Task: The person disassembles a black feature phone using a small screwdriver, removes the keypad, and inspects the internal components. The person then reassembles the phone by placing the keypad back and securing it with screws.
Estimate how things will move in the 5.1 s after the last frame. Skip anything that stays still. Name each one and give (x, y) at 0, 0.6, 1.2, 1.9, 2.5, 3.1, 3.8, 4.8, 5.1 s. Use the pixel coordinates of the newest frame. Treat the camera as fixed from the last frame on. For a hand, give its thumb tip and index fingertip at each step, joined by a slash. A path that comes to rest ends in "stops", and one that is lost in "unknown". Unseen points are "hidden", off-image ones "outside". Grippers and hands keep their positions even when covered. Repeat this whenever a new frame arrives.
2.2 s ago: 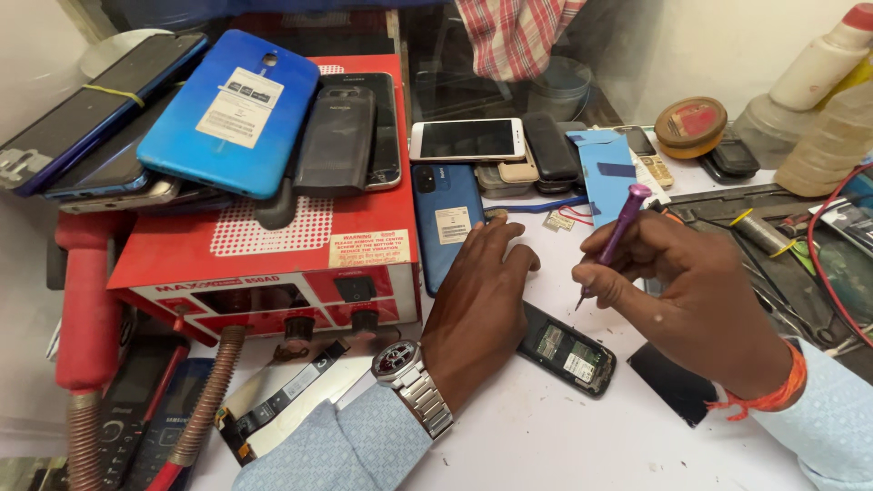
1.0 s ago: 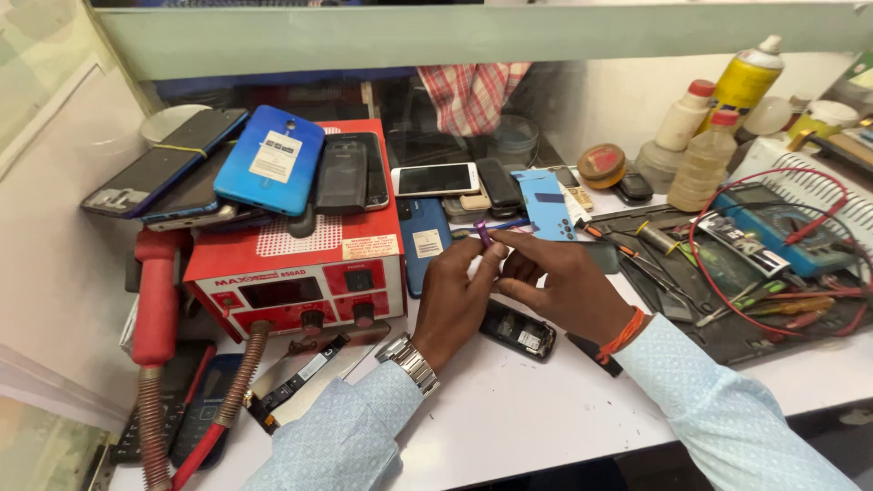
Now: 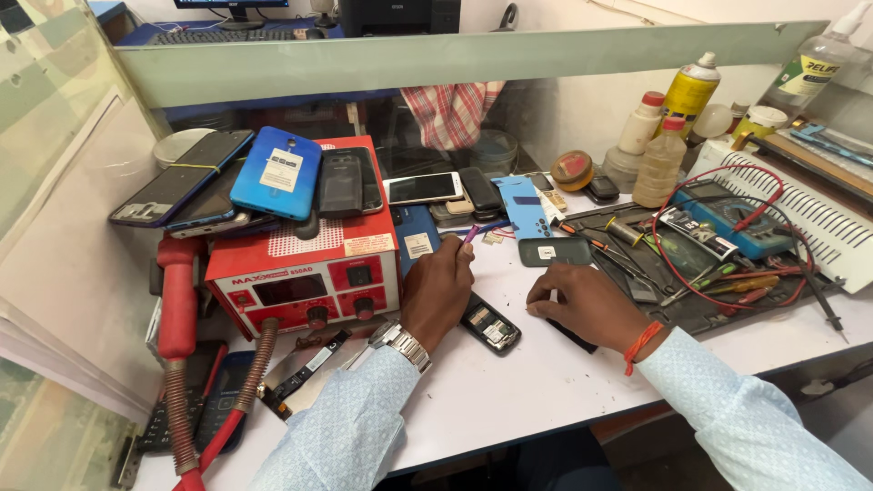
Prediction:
purple precision screwdriver: (467, 241) (465, 239) (465, 240) (465, 233) (468, 236) (469, 240) (463, 244) (482, 251) (487, 250)
black feature phone with open back: (487, 323) (487, 323) (487, 323) (487, 323) (487, 323) (487, 323) (487, 323) (487, 308) (491, 305)
left hand: (468, 246)/(465, 265) (467, 242)/(466, 258) (467, 244)/(463, 262) (467, 237)/(469, 255) (469, 237)/(472, 261) (472, 243)/(473, 266) (469, 245)/(468, 261) (479, 262)/(468, 270) (485, 259)/(473, 267)
right hand: (531, 311)/(536, 305) (525, 302)/(527, 294) (506, 295)/(510, 292) (503, 284)/(505, 289) (507, 298)/(501, 301) (511, 303)/(505, 302) (511, 309)/(506, 305) (506, 289)/(505, 284) (504, 291)/(503, 288)

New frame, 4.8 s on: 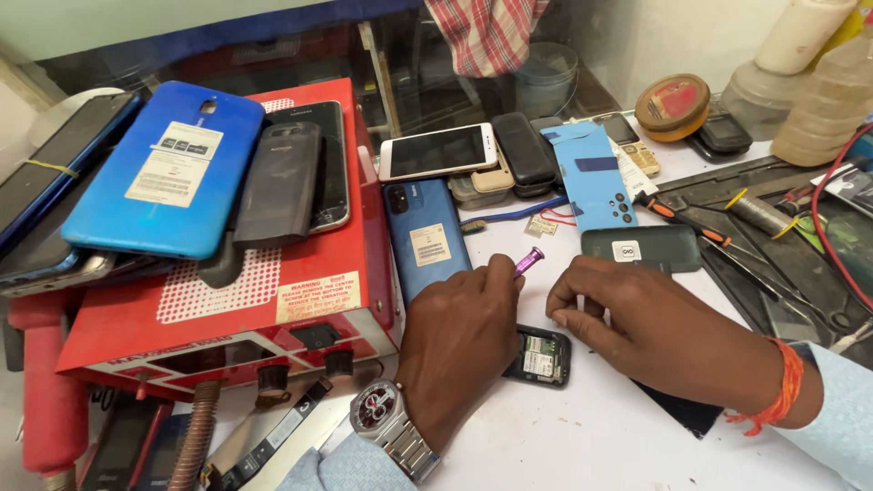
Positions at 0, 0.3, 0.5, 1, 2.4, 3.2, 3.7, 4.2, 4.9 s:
right hand: (560, 326)/(559, 314) (557, 334)/(555, 324) (559, 334)/(555, 327) (569, 334)/(563, 332) (573, 328)/(574, 324) (569, 324)/(564, 319) (565, 330)/(567, 336) (568, 332)/(564, 337) (560, 334)/(561, 342)

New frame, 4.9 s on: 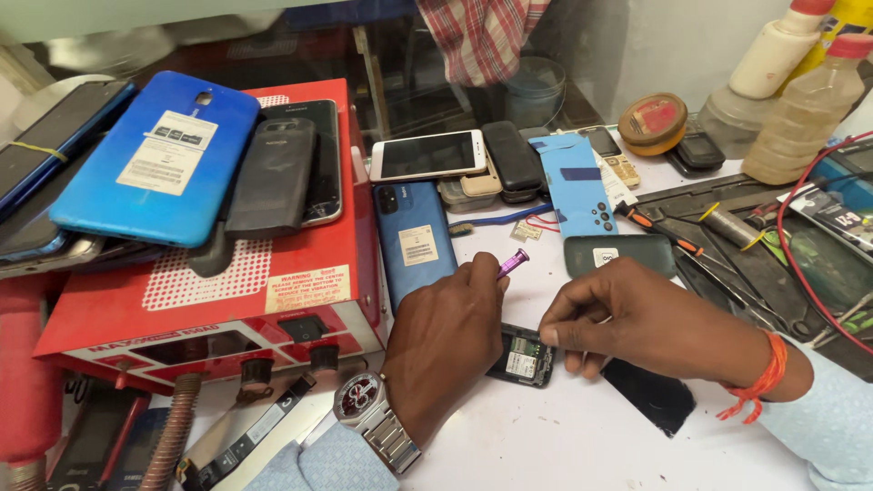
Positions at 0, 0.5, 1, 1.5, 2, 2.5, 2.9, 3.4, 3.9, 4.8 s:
purple precision screwdriver: (507, 267) (520, 273) (543, 279) (596, 292) (577, 305) (574, 305) (573, 308) (572, 309) (573, 310) (585, 334)
black feature phone with open back: (516, 355) (520, 359) (526, 381) (519, 381) (527, 383) (525, 383) (527, 385) (527, 386) (528, 385) (520, 370)
left hand: (504, 284)/(483, 293) (515, 290)/(493, 298) (530, 312)/(511, 300) (528, 313)/(515, 297) (515, 314)/(532, 290) (512, 313)/(528, 295) (511, 316)/(525, 298) (513, 312)/(524, 297) (512, 313)/(526, 298) (550, 370)/(558, 334)
right hand: (542, 335)/(543, 343) (557, 302)/(528, 255) (565, 274)/(553, 273) (611, 263)/(598, 249) (579, 277)/(569, 273) (579, 276)/(569, 270) (577, 279)/(567, 275) (576, 283)/(567, 275) (576, 282)/(567, 277) (582, 352)/(585, 331)

